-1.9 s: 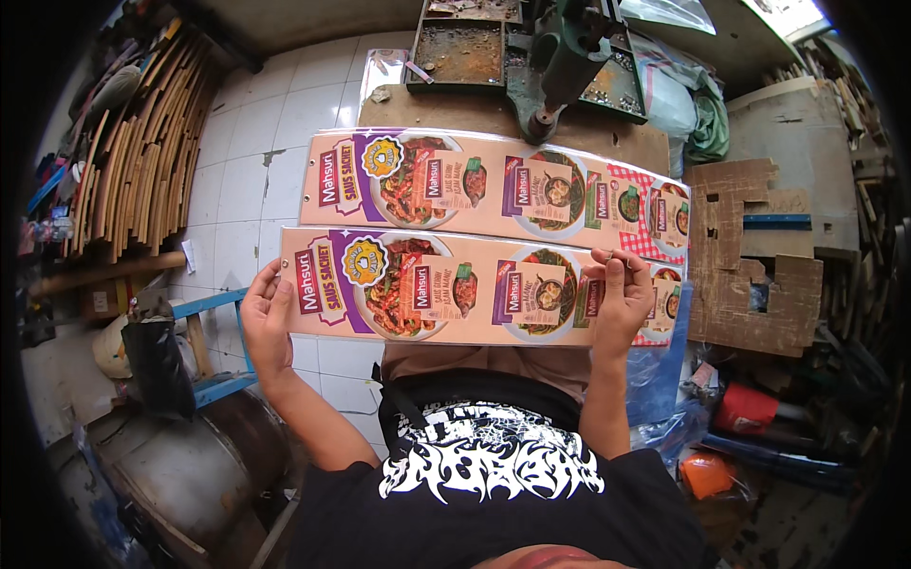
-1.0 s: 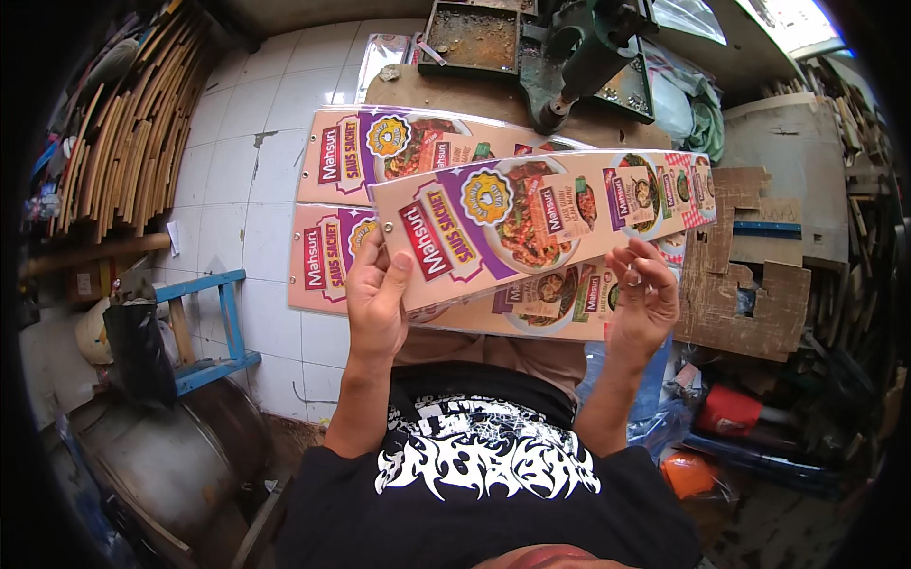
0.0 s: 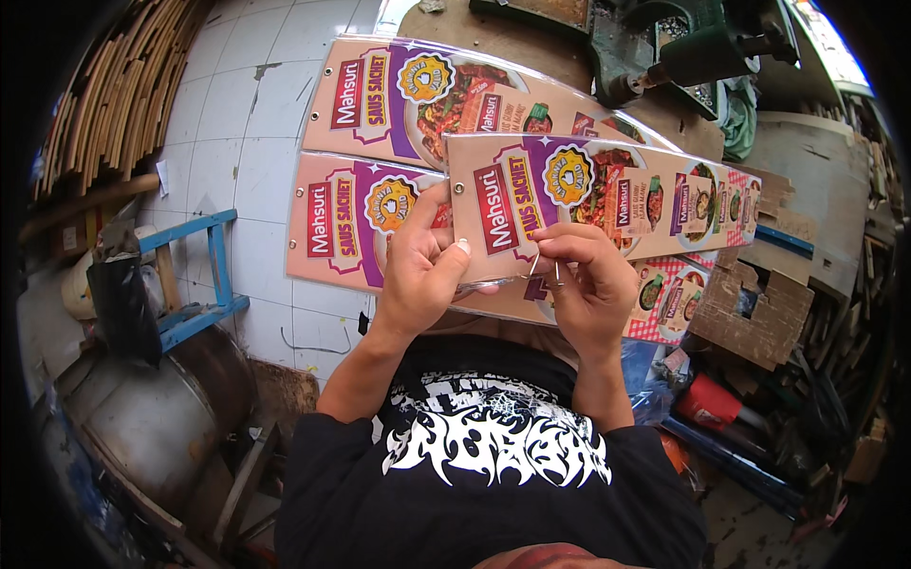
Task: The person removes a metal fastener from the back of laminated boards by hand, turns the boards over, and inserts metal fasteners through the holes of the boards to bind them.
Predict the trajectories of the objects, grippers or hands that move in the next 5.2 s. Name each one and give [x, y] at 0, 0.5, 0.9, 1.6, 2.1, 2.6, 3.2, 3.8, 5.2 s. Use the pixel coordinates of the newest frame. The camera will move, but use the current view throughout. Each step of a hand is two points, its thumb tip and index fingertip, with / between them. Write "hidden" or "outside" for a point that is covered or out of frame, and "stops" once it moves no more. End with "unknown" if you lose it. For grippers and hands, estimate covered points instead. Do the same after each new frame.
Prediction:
small bent metal wire fastener: [542, 262] [491, 243] [498, 241] [497, 244] [507, 250] [509, 249] [510, 251] [511, 248] [549, 241]
left hand: [463, 244]/[468, 183] [463, 255]/[469, 188] [478, 258]/[483, 200] [483, 258]/[489, 202] [488, 269]/[498, 211] [491, 270]/[506, 226] [491, 265]/[506, 230] [490, 265]/[505, 230] [305, 190]/[291, 158]
right hand: [540, 252]/[547, 240] [505, 259]/[512, 241] [510, 257]/[517, 241] [513, 269]/[510, 242] [516, 264]/[518, 247] [520, 258]/[525, 244] [525, 265]/[526, 251] [529, 262]/[531, 248] [541, 255]/[554, 233]

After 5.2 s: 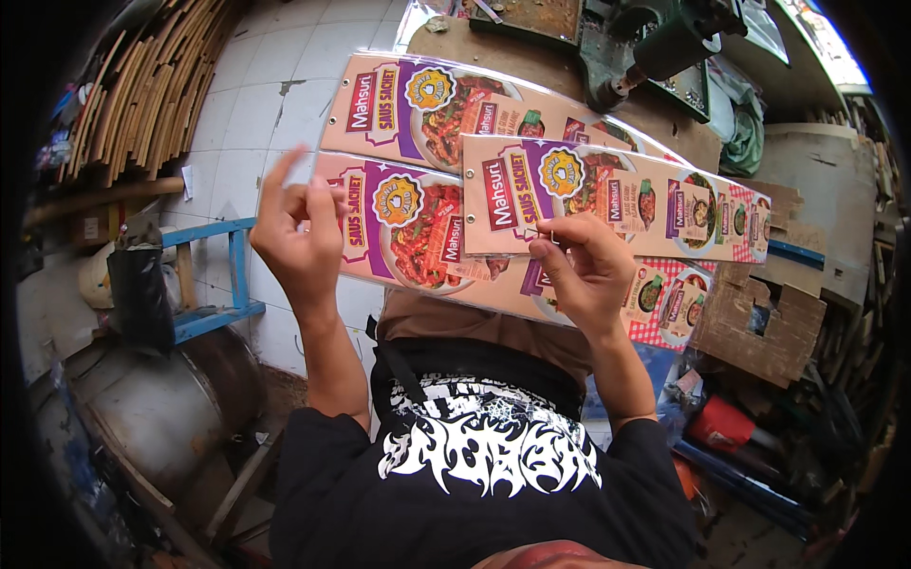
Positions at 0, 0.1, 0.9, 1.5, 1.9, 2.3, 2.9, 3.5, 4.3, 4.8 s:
small bent metal wire fastener: [538, 232] [537, 232] hidden hidden hidden hidden [503, 235] [497, 241] stops
left hand: [321, 181]/[310, 153] [317, 163]/[279, 132] [458, 233]/[460, 200] [482, 220]/[490, 190] [486, 222]/[490, 201] [475, 244]/[487, 203] [482, 254]/[498, 216] [483, 259]/[497, 211] [483, 259]/[498, 219] [482, 259]/[499, 221]
right hand: [532, 246]/[542, 224] [533, 248]/[542, 227] [676, 241]/[678, 232] [696, 251]/[696, 236] [697, 251]/[697, 236] [635, 241]/[646, 221] [513, 248]/[516, 225] [509, 254]/[508, 239] [510, 253]/[514, 241] [509, 259]/[501, 244]

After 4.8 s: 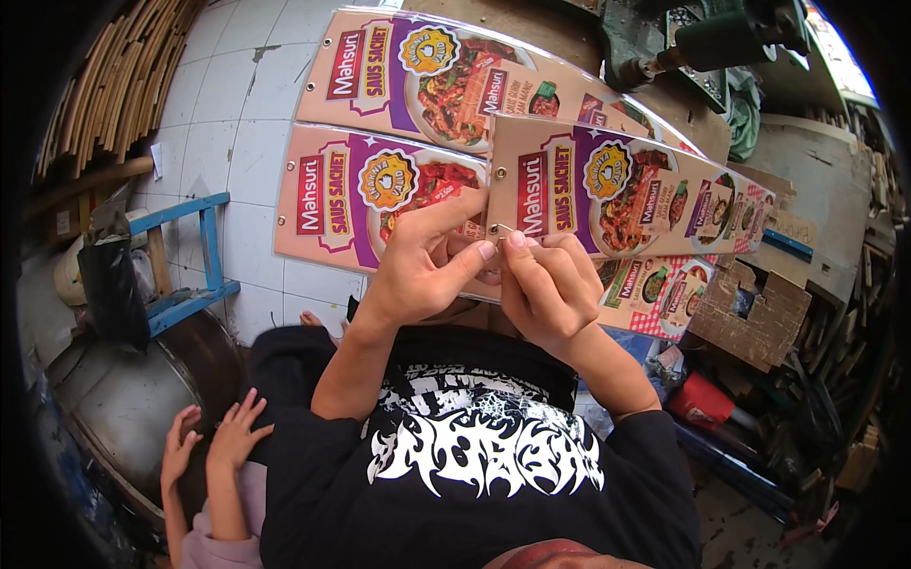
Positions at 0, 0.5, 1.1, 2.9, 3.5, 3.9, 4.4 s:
right hand: [518, 248]/[513, 233] [520, 250]/[541, 234] [522, 251]/[539, 228] [519, 250]/[524, 232] [521, 248]/[531, 228] [518, 251]/[522, 236] [524, 245]/[534, 233]

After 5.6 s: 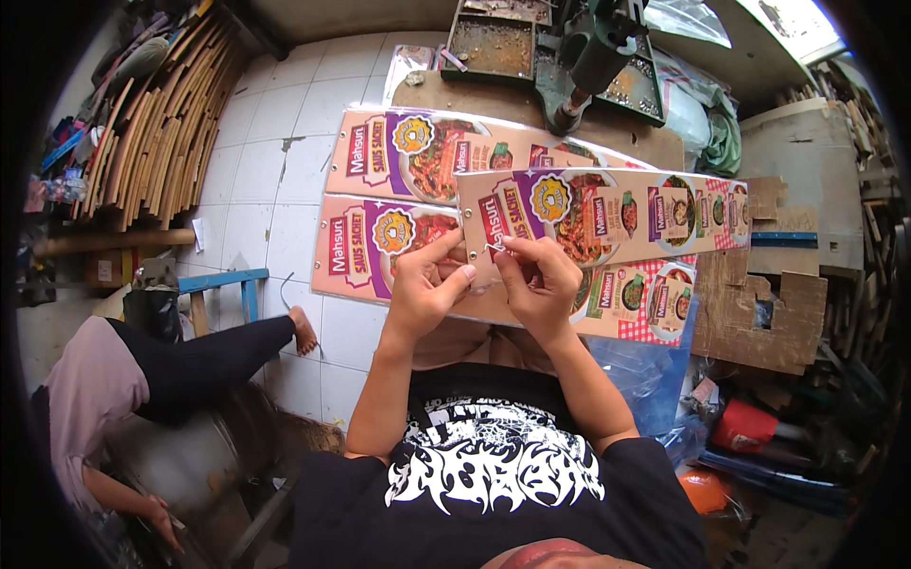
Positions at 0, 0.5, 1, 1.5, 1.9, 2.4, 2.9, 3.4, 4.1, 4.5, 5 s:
small bent metal wire fastener: [492, 248] [492, 259] hidden hidden hidden [508, 229] [491, 231] [492, 231] [497, 230] [502, 237] hidden
left hand: [470, 270]/[472, 226] [469, 268]/[474, 237] [473, 267]/[474, 244] [470, 264]/[473, 233] [470, 251]/[470, 230] [468, 248]/[473, 215] [475, 254]/[476, 226] stops
right hand: [502, 253]/[508, 241] [502, 263]/[511, 253] [501, 267]/[510, 257] [503, 271]/[512, 262] [516, 277]/[526, 264] [511, 246]/[519, 217] [500, 244]/[502, 220] [501, 243]/[503, 219] [507, 240]/[509, 222] [514, 243]/[516, 229] [512, 237]/[515, 221]

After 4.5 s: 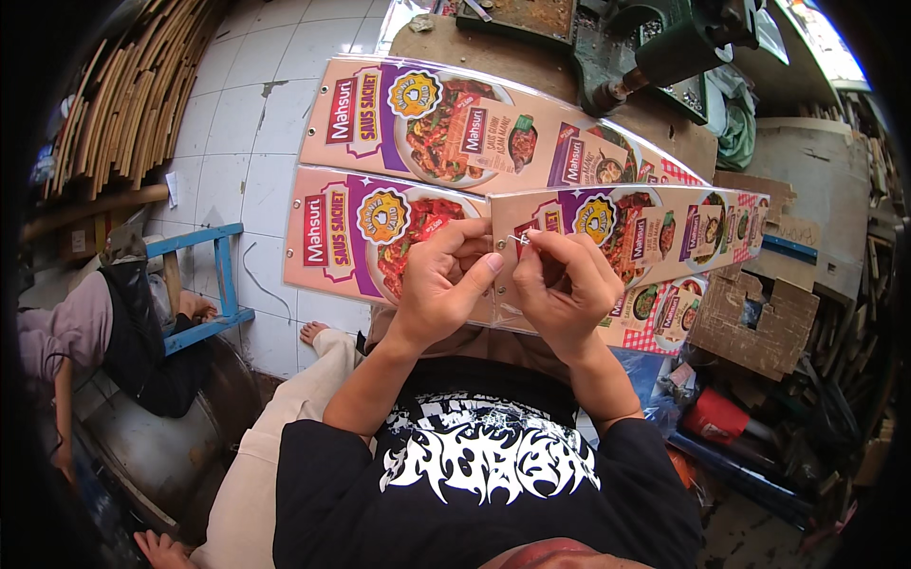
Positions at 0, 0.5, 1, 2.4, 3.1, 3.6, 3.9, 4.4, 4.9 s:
left hand: [492, 257]/[497, 222] [491, 254]/[496, 219] [494, 249]/[487, 210] [493, 249]/[484, 240] [494, 250]/[485, 231] [487, 248]/[479, 234] [482, 238]/[478, 233] [481, 235]/[475, 233] [481, 228]/[472, 226]
right hand: [532, 246]/[538, 233] [530, 239]/[538, 224] [532, 243]/[543, 224] [531, 232]/[540, 216] [547, 237]/[556, 220] [561, 245]/[569, 229] [551, 242]/[558, 227] [547, 244]/[556, 228] unknown

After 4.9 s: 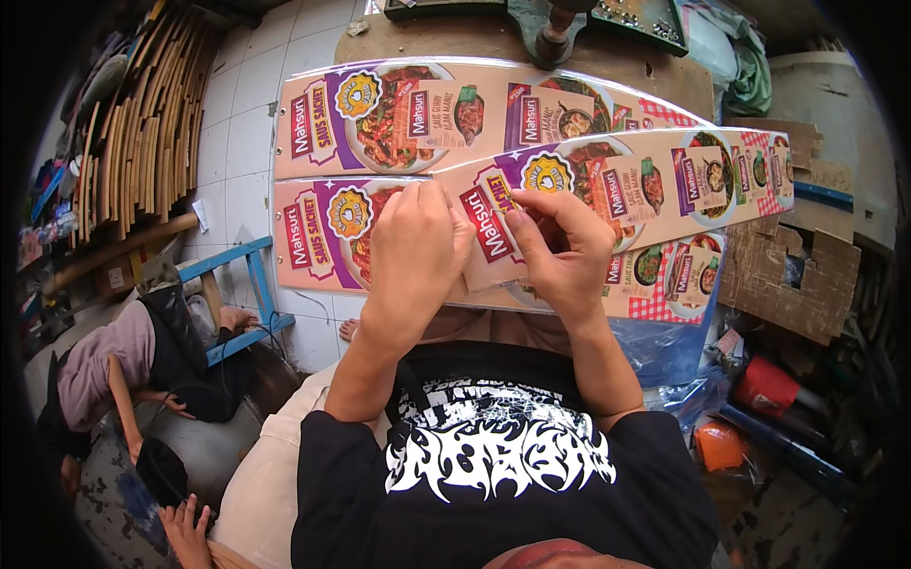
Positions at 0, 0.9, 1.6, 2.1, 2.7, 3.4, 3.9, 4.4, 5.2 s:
left hand: [449, 208]/[440, 208] [422, 193]/[411, 185] [421, 223]/[436, 185] [456, 228]/[444, 172] [454, 230]/[452, 180] [457, 230]/[455, 182] [452, 228]/[447, 176] stops

